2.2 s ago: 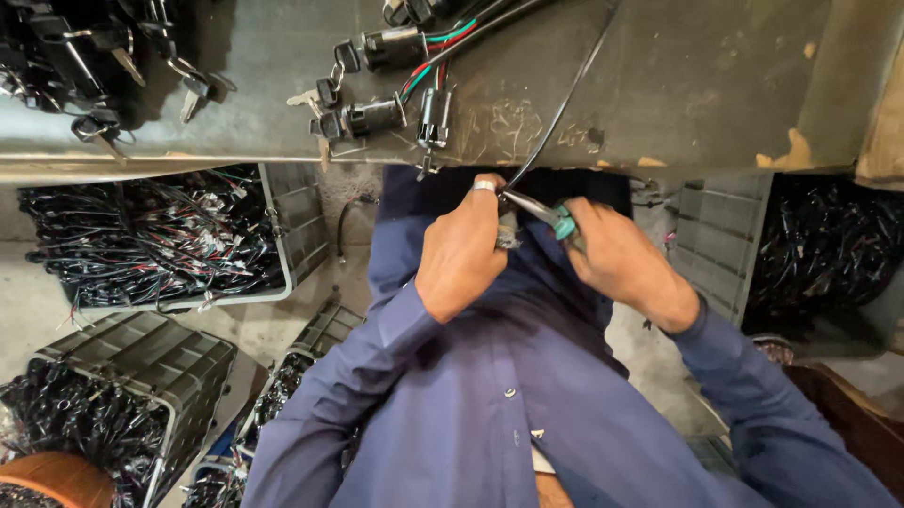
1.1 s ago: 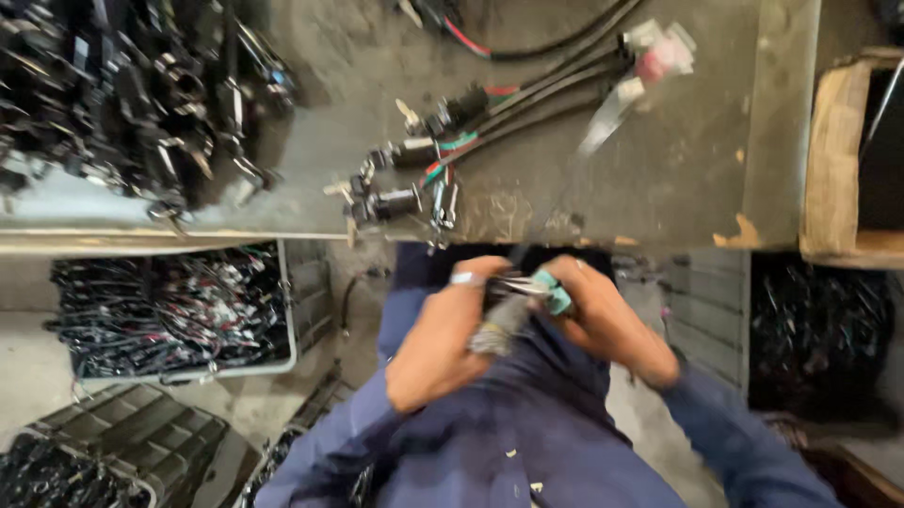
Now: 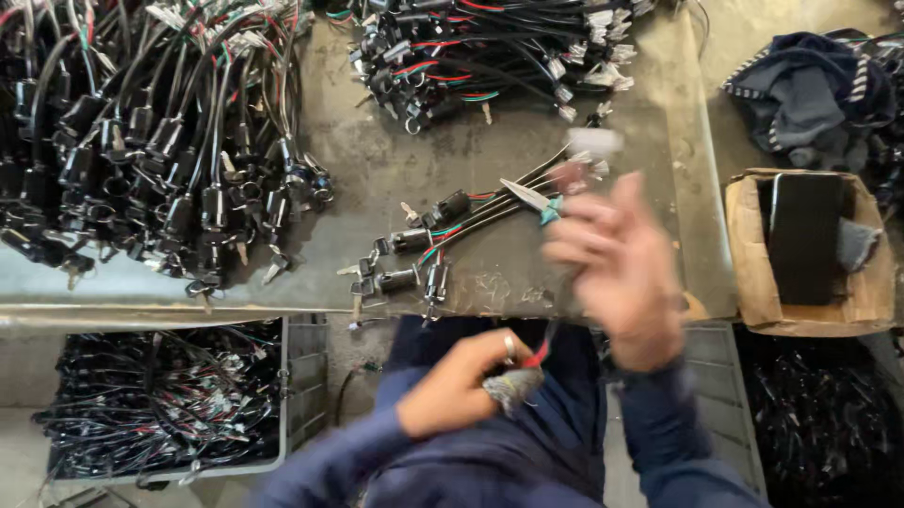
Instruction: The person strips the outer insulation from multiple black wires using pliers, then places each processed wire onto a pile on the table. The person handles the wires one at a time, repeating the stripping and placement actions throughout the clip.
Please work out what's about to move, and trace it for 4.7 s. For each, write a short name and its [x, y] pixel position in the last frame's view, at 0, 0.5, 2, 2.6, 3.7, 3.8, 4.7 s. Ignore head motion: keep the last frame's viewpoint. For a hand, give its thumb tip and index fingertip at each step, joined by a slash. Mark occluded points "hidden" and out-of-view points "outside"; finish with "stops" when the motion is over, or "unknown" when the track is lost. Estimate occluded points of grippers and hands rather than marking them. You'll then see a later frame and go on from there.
ignition switch with black cable: [555, 317] [599, 348] [582, 355] [583, 347] [589, 355] [588, 356] [560, 316]
left hand: [534, 384]/[535, 368] [552, 395]/[556, 372] [508, 399]/[519, 349] [521, 383]/[524, 356] [510, 393]/[517, 349] [507, 395]/[517, 348] [503, 376]/[504, 342]
right hand: [627, 168]/[568, 168] [731, 269]/[698, 299] [529, 368]/[539, 360] [535, 380]/[539, 361] [534, 371]/[541, 353] [532, 375]/[534, 359] [520, 353]/[518, 345]

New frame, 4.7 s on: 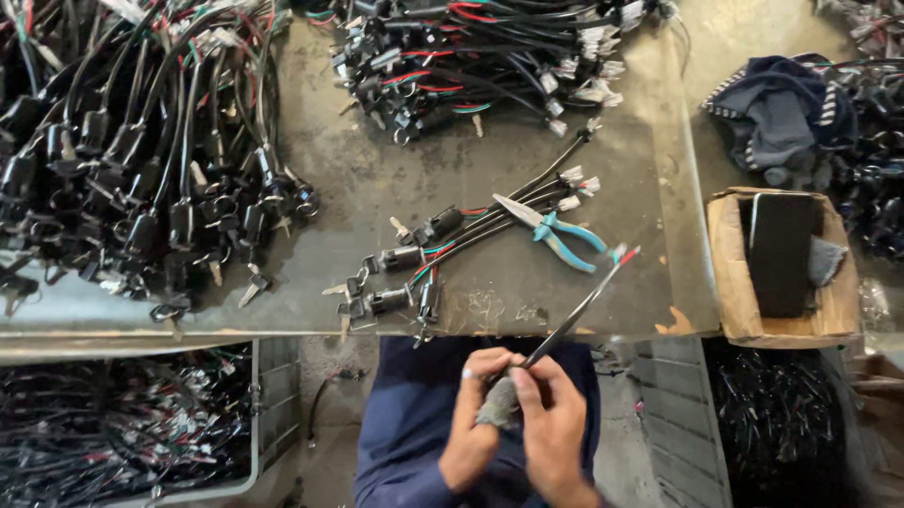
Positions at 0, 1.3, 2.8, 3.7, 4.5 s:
teal-handled needle-nose pliers: [547, 226] [547, 226] [553, 372] [547, 379] [533, 391]
ignition switch with black cable: [558, 336] [558, 339] [553, 324] [534, 308] [537, 313]
left hand: [500, 398]/[502, 363] [518, 368]/[512, 343] [510, 340]/[525, 324] [503, 384]/[505, 353] [480, 375]/[481, 344]
right hand: [516, 373]/[514, 365] [519, 383]/[515, 363] [547, 402]/[547, 355] [566, 401]/[552, 365] [537, 404]/[541, 385]

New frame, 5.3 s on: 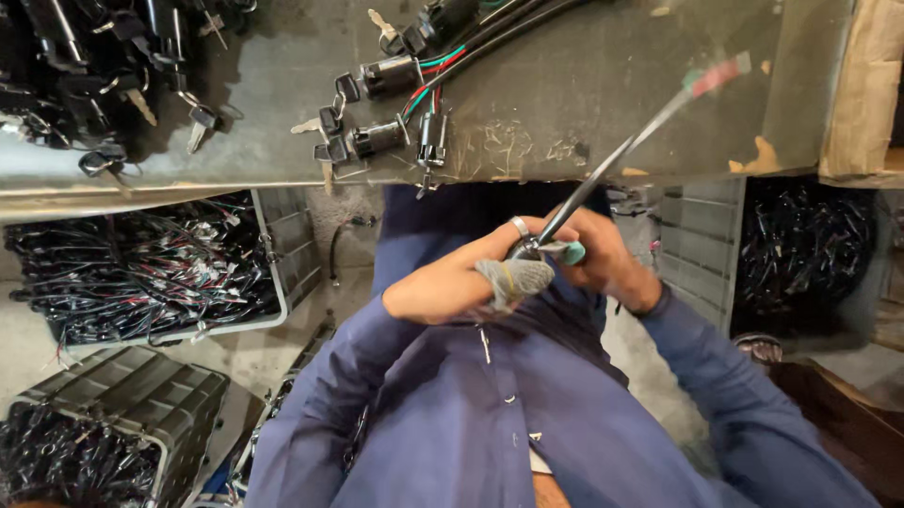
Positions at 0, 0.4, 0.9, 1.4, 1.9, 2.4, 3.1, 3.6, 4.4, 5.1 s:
teal-handled needle-nose pliers: [568, 251] [607, 169] [606, 70] [606, 65] [606, 65] [606, 65] [606, 65] [606, 65] [606, 65] [621, 224]
ignition switch with black cable: outside outside outside [608, 241] [656, 242] [609, 185] [617, 215] [589, 149] [622, 157] [561, 115]
left hand: [536, 263]/[549, 217] [175, 53]/outside outside [564, 267]/[573, 238] [567, 289]/[584, 264] [543, 250]/[544, 253] [525, 276]/[541, 220] [517, 213]/[516, 194] [543, 215]/[554, 196] [509, 181]/[518, 168]
right hand: [553, 247]/[547, 230] [599, 193]/[608, 147] [640, 132]/[638, 84] [777, 175]/[715, 191] outside/[870, 167] [577, 232]/[562, 215] [551, 239]/[557, 229] [546, 240]/[524, 211] [541, 237]/[538, 218] [580, 252]/[597, 220]

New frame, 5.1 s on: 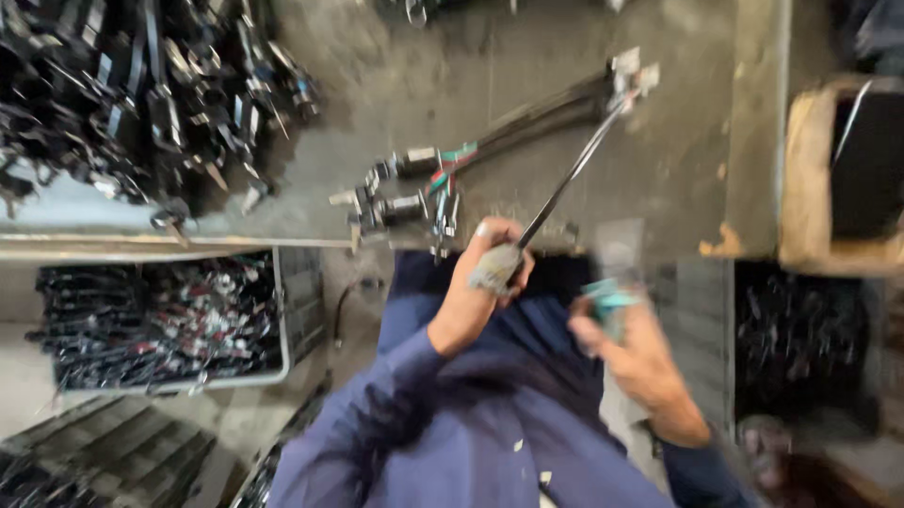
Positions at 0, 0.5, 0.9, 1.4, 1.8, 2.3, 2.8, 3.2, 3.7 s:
teal-handled needle-nose pliers: [607, 294] [577, 304] [568, 294] [556, 291] [550, 288] [545, 291] [536, 302] [549, 306] [564, 190]
ignition switch with black cable: [554, 200] [606, 261] [535, 213] [532, 214] [530, 215] [543, 221] [549, 224] [558, 250] hidden
left hand: [509, 251]/[517, 241] [538, 303]/[543, 272] [516, 302]/[520, 262] [515, 294]/[511, 284] [512, 293]/[503, 280] [486, 299]/[483, 262] [488, 303]/[488, 266] [521, 332]/[517, 286] [342, 172]/[367, 118]
right hand: [571, 317]/[586, 289] [578, 306]/[567, 270] [587, 318]/[575, 274] [575, 312]/[557, 278] [564, 303]/[550, 281] [550, 305]/[550, 285] [540, 322]/[539, 295] [534, 307]/[532, 293] [578, 235]/[585, 187]

